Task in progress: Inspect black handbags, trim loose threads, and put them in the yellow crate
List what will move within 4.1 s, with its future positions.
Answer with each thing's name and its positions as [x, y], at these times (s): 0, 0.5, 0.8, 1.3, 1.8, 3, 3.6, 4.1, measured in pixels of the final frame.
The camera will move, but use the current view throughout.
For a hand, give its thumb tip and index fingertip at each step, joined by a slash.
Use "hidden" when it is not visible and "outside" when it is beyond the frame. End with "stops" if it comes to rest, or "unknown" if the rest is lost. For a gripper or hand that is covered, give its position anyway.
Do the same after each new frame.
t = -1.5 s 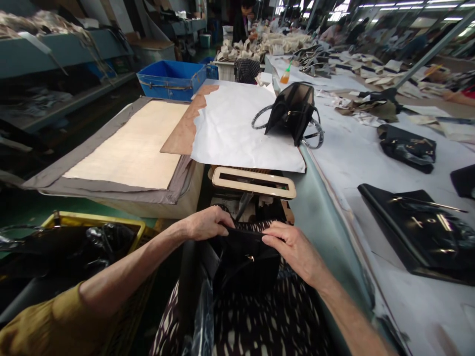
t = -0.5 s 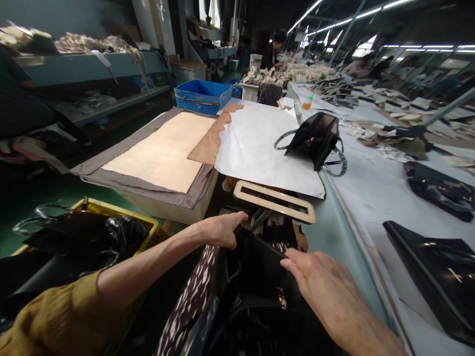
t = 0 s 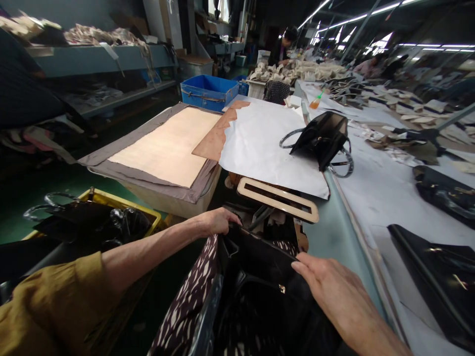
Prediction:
black handbag with plastic-wrapped handles: [260, 287] [263, 288] [266, 288] [269, 288] [273, 292] [277, 295] [278, 297] [282, 296]
left hand: [225, 234]/[243, 234] [231, 235]/[245, 235] [237, 236]/[249, 237] [242, 237]/[255, 233] [255, 239]/[268, 237] [260, 234]/[266, 230] [257, 237]/[266, 232] [259, 234]/[262, 241]
right hand: [297, 262]/[301, 280] [301, 263]/[308, 283] [301, 260]/[302, 267] [302, 261]/[312, 282] [304, 263]/[314, 283] [304, 265]/[314, 285] [309, 266]/[318, 286] [308, 265]/[324, 284]

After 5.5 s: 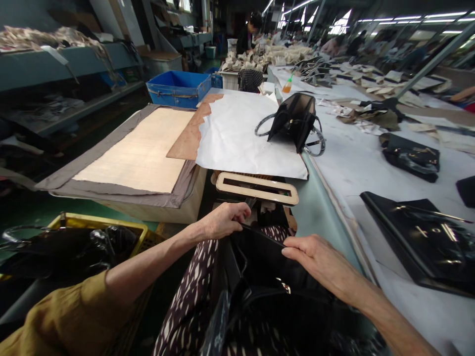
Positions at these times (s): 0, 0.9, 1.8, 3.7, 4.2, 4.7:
black handbag with plastic-wrapped handles: [266, 287] [268, 292] [281, 288] [296, 299] [297, 294] [283, 287]
left hand: [239, 229]/[251, 220] [243, 232]/[255, 222] [265, 234]/[252, 203] unknown
right hand: [286, 247]/[304, 263] [265, 237]/[271, 252] [268, 225]/[273, 238] [291, 235]/[302, 253] [290, 235]/[298, 251] [278, 236]/[287, 248]

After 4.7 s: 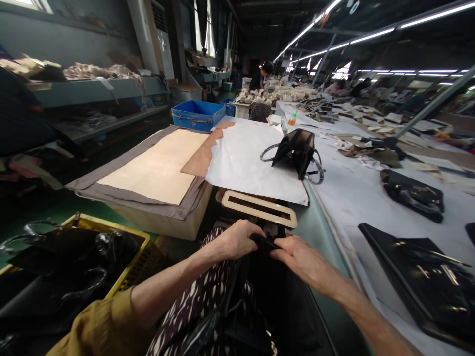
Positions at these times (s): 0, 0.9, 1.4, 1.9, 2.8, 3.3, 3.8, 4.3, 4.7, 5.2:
black handbag with plastic-wrapped handles: [275, 302] [265, 299] [265, 301] [263, 288] [227, 283] stops
left hand: [255, 247]/[265, 245] [250, 246]/[250, 248] [250, 240]/[249, 241] [234, 277]/[230, 250] [199, 256]/[208, 248] [204, 242]/[208, 248] [202, 248]/[209, 249] [203, 244]/[213, 245] [207, 244]/[216, 247] [207, 247]/[215, 250]
right hand: [273, 251]/[280, 265] [263, 248]/[261, 254] [256, 243]/[256, 250] [257, 234]/[259, 239] [248, 260]/[247, 268] [247, 258]/[248, 265] [249, 260]/[250, 268] [248, 260]/[248, 266] [245, 261]/[251, 268] [246, 260]/[245, 267]

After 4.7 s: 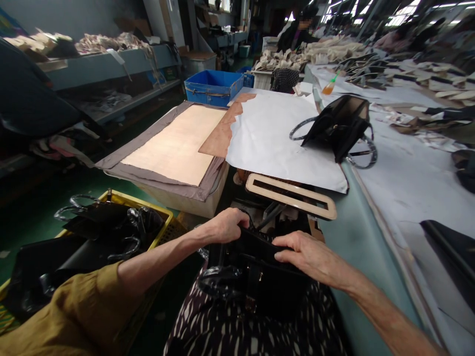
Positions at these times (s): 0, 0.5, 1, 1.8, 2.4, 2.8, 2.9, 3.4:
left hand: [233, 232]/[243, 235] [233, 235]/[243, 238] [258, 241]/[253, 245] [258, 238]/[252, 243] [230, 234]/[239, 225] [236, 232]/[239, 231] [236, 231]/[239, 232] [236, 232]/[238, 235]
right hand: [278, 255]/[285, 263] [279, 254]/[277, 260] [281, 258]/[281, 262] [269, 241]/[279, 254] [267, 239]/[280, 249] [265, 237]/[278, 249] [262, 237]/[275, 248] [255, 235]/[265, 247]

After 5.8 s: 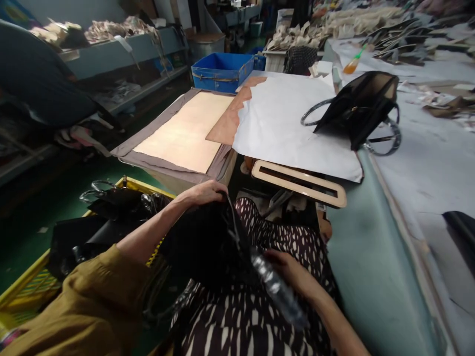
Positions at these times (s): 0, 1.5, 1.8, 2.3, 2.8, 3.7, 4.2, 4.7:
black handbag with plastic-wrapped handles: [208, 245] [237, 263] [245, 260] [249, 261] [247, 260] [249, 257] stops
left hand: [221, 199]/[227, 202] [193, 221]/[208, 220] [208, 213]/[225, 202] [222, 213]/[225, 211] [219, 225]/[217, 229] [237, 218]/[243, 216] [243, 212]/[240, 216] [243, 211]/[238, 213]
right hand: [268, 263]/[264, 259] [292, 248]/[282, 249] [293, 256]/[279, 252] [289, 261]/[280, 261] [292, 235]/[288, 241] [288, 242]/[285, 235] [294, 235]/[286, 228] [292, 229]/[286, 223]

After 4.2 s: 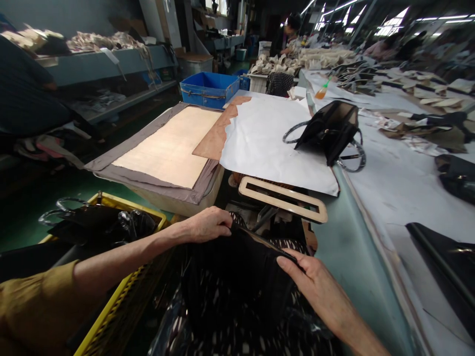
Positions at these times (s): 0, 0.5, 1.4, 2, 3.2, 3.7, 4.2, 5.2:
black handbag with plastic-wrapped handles: [239, 283] [239, 283] [240, 286] [241, 285] [231, 277] [230, 277] [229, 276] [227, 281]
left hand: [230, 233]/[227, 237] [230, 233]/[225, 235] [234, 233]/[230, 236] [236, 235]/[233, 237] [218, 232]/[214, 232] [216, 227]/[214, 229] [218, 227]/[223, 222] [219, 232]/[229, 232]
right hand: [281, 258]/[274, 248] [280, 250]/[274, 243] [274, 246]/[271, 251] [260, 240]/[265, 247] [255, 235]/[258, 243] [255, 236]/[257, 244] [256, 237]/[257, 246] [245, 234]/[249, 243]

